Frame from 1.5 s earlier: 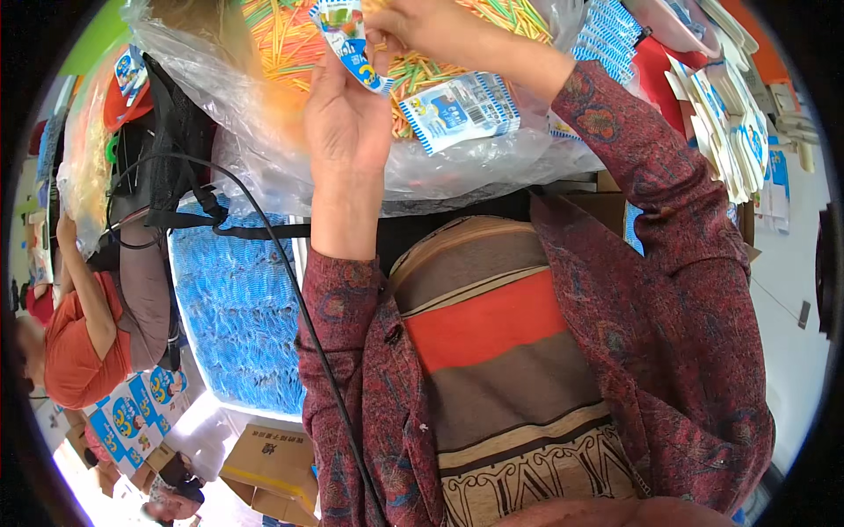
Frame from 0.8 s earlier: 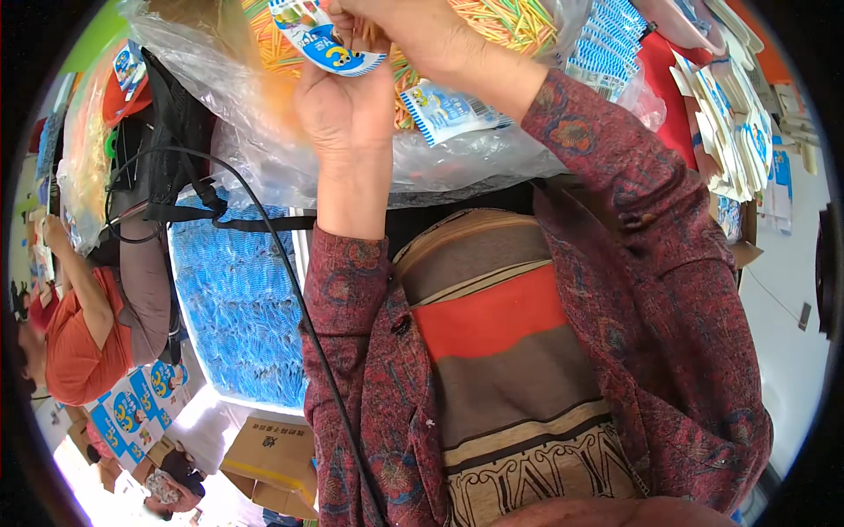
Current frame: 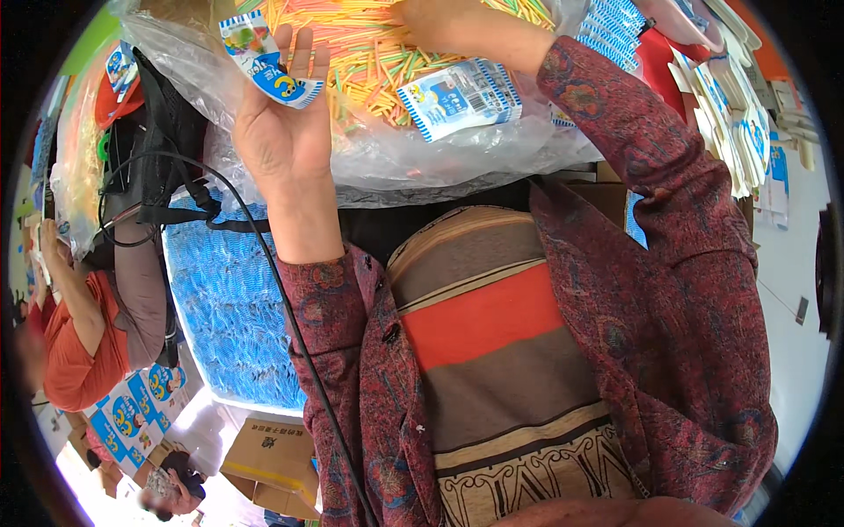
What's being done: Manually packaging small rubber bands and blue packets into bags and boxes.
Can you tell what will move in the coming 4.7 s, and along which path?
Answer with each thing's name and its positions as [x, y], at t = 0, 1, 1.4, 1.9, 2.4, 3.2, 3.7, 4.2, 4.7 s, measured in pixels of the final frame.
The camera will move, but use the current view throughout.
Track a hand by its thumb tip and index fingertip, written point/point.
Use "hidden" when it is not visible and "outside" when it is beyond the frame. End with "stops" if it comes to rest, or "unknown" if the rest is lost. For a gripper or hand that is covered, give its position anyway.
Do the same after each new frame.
blue and white candy packet: [266, 63] [324, 41] [317, 50] [363, 61] [374, 75] [377, 63] [401, 68] [407, 81] [411, 79]
bunch of colorful candy sticks: hidden [366, 15] [368, 10] outside [439, 17] [436, 45] outside [432, 23] [434, 32]
left hand: [247, 67]/[261, 37] [313, 39]/[328, 1] [307, 47]/[322, 13] [332, 63]/[324, 55] [347, 73]/[335, 68] [363, 75]/[348, 67] [379, 83]/[365, 76] [385, 82]/[368, 76] [396, 83]/[380, 80]
right hand: [409, 32]/[409, 22] outside outside outside [383, 31]/[404, 36] [401, 69]/[378, 25] outside outside/[395, 0] outside/[391, 2]

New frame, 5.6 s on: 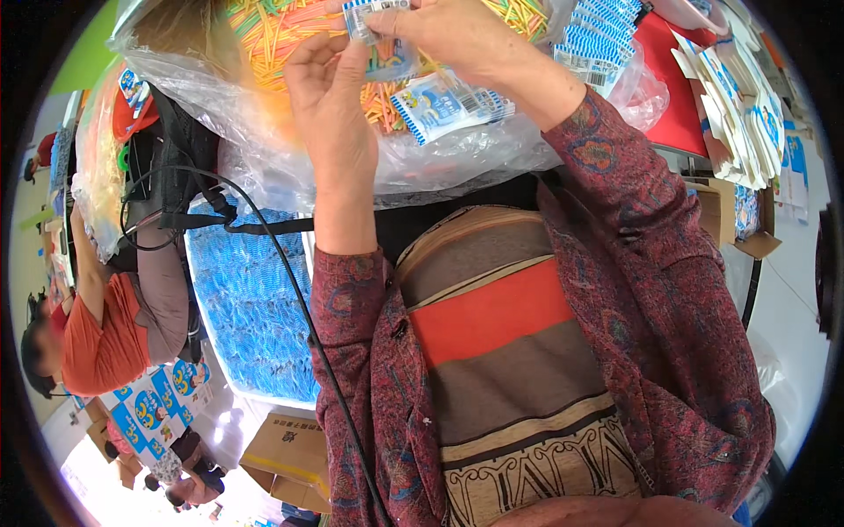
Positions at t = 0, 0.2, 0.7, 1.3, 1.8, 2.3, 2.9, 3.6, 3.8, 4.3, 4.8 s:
blue and white candy packet: [382, 40] [372, 42] [365, 43] [381, 67] [573, 90] [584, 85] [574, 79] stops
blue and white candy packet: [446, 104] [446, 104] [446, 104] [446, 104] [446, 104] [480, 88] [420, 91] [348, 122] [313, 99] [280, 112] [284, 107]
bunch of colorful candy sticks: [385, 54] [377, 55] [369, 52] [376, 88] [571, 100] [580, 94] hidden hidden hidden hidden hidden
left hand: [352, 43]/[339, 37] [361, 45]/[351, 35] [367, 49]/[366, 41] [343, 62]/[363, 49] [429, 93]/[417, 78] [440, 82]/[427, 73] [415, 103]/[399, 80] [364, 108]/[362, 96] [318, 96]/[321, 92] [288, 111]/[299, 106] [285, 111]/[292, 105]
right hand: [360, 18]/outside [354, 7]/outside [374, 30]/[360, 11] [384, 62]/[380, 33] [575, 87]/[568, 58] [602, 51]/[635, 41] [456, 90]/[451, 68] [376, 67]/[394, 68] [357, 50]/[354, 44] [357, 56]/[355, 51] [340, 36]/[351, 39]

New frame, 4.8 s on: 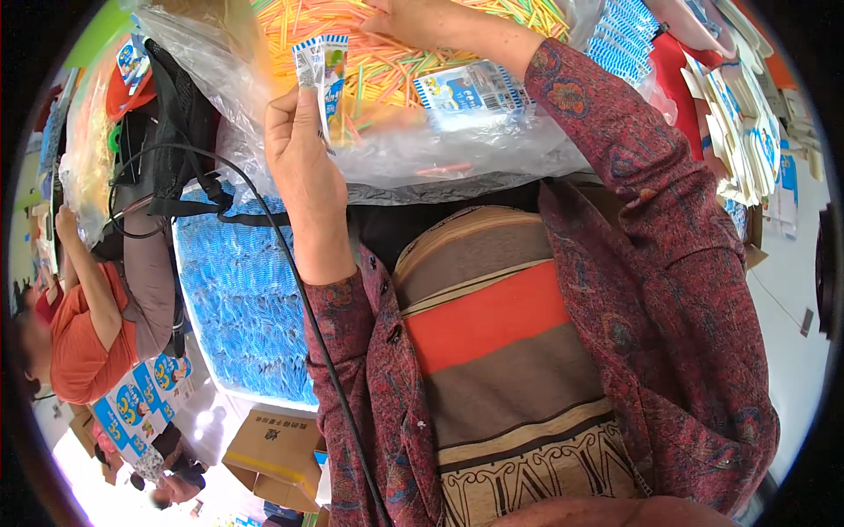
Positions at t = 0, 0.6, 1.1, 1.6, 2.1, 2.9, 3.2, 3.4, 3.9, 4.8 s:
blue and white candy packet: [322, 83] [321, 86] [315, 83] [360, 18] [334, 32] [263, 71] [272, 70] [283, 63] [356, 32] [415, 57]
bunch of mostly pink candy sticks: hidden hidden hidden [401, 41] [393, 4] [401, 57] [398, 59] [406, 20] [403, 36] outside
left hand: [302, 93]/[309, 88] [299, 94]/[304, 91] [293, 93]/[298, 91] [313, 31]/[326, 27] [324, 34]/outside [253, 76]/[266, 41] [259, 76]/[273, 42] [264, 68]/[280, 36] [322, 41]/[332, 32] [363, 69]/[358, 62]
right hand: [360, 23]/[370, 27] [388, 47]/[394, 41] [375, 18]/[392, 16] [362, 26]/[376, 55] outside [402, 64]/[397, 54] [404, 70]/[395, 60] [385, 33]/[394, 25] [372, 39]/[388, 57] outside

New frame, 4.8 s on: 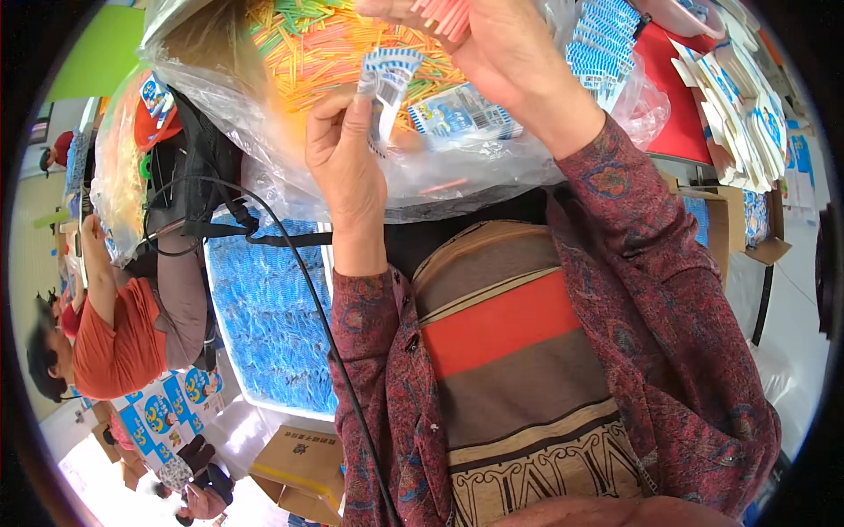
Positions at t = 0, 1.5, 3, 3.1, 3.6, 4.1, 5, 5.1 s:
blue and white candy packet: [388, 92] [395, 82] [575, 102] [574, 102] [567, 110] [578, 121] hidden hidden
bunch of mostly pink candy sticks: [442, 14] [399, 95] [570, 109] [568, 109] [565, 118] hidden hidden hidden
stack of filled blue and white packets: [599, 55] [599, 55] [599, 55] [599, 55] [601, 84] [615, 95] [614, 117] [606, 112]
left hand: [357, 104]/[352, 98] [375, 86]/[369, 82] [551, 97]/[547, 57] [557, 101]/[538, 45] [568, 117]/[541, 51] [576, 137]/[552, 72] [569, 148]/[565, 72] [563, 148]/[561, 76]
right hand: outside [380, 69]/[346, 7] [629, 90]/[636, 77] [626, 82]/[633, 70] [612, 82]/[614, 71] [621, 119]/[599, 76] [578, 146]/[605, 72] [576, 141]/[605, 70]

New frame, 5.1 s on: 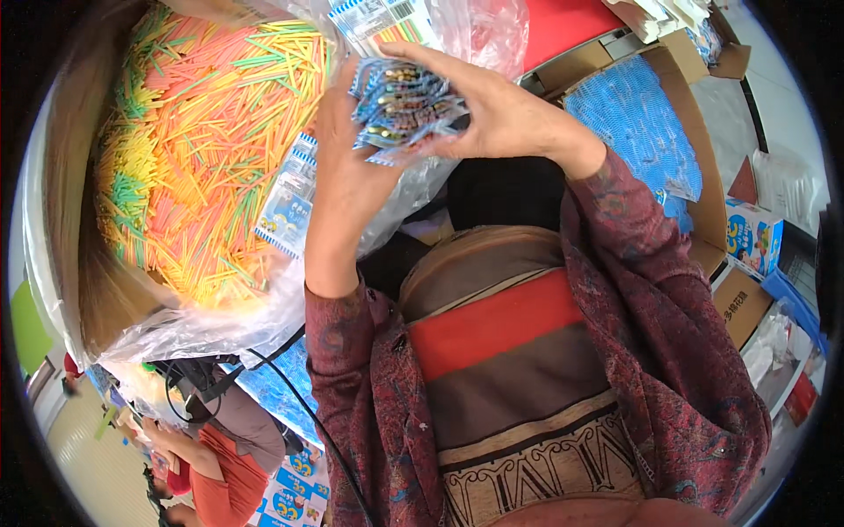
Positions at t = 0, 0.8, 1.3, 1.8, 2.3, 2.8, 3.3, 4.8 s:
stack of filled blue and white packets: [406, 107] [411, 96] [407, 94] [405, 99] [391, 100] [391, 105] [416, 93] [358, 104]
left hand: [421, 140]/[361, 67] [434, 133]/[386, 74] [436, 131]/[386, 68] [437, 127]/[387, 67] [435, 128]/[390, 62] [439, 121]/[396, 63] [434, 126]/[392, 73] [360, 130]/[346, 99]
right hand: [421, 135]/[384, 36] [435, 137]/[403, 84] [425, 150]/[394, 90] [423, 171]/[384, 102] [404, 141]/[389, 109] [402, 133]/[392, 109] [440, 114]/[410, 79] [390, 142]/[390, 48]

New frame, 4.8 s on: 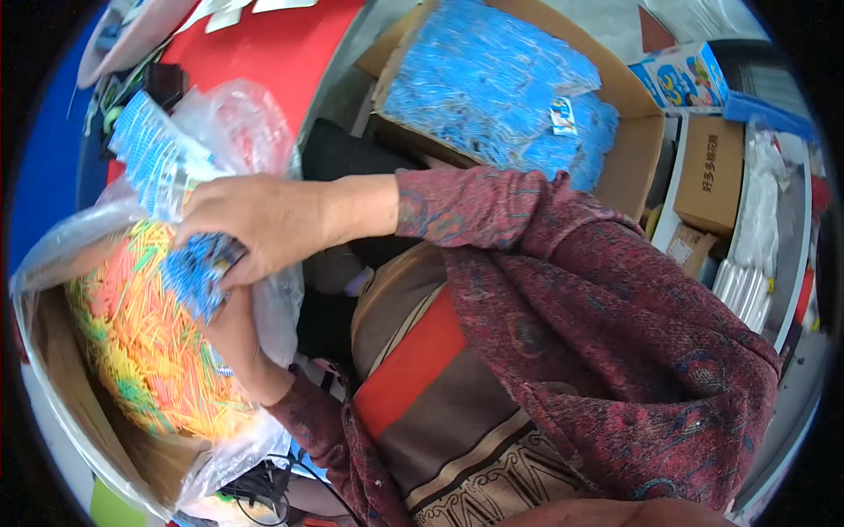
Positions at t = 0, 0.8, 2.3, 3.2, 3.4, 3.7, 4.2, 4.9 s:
stack of filled blue and white packets: [202, 273] [368, 223] [396, 211] [397, 204] [404, 187] [434, 175] [497, 157] [559, 98]
blue and white candy packet: [562, 116] [562, 116] [568, 95] [578, 96] hidden hidden hidden hidden
left hand: [234, 267]/[212, 251] [389, 258]/[353, 193] [421, 248]/[402, 199] [419, 242]/[405, 196] [427, 228]/[411, 184] [446, 210]/[418, 164] [453, 211]/[423, 147] [419, 199]/[407, 160]
right hand: [234, 286]/[179, 237] [410, 257]/[374, 184] [566, 97]/[562, 93] [573, 102]/[582, 96] [533, 121]/[525, 91] [447, 222]/[417, 151] [493, 185]/[482, 147] [549, 97]/[554, 90]

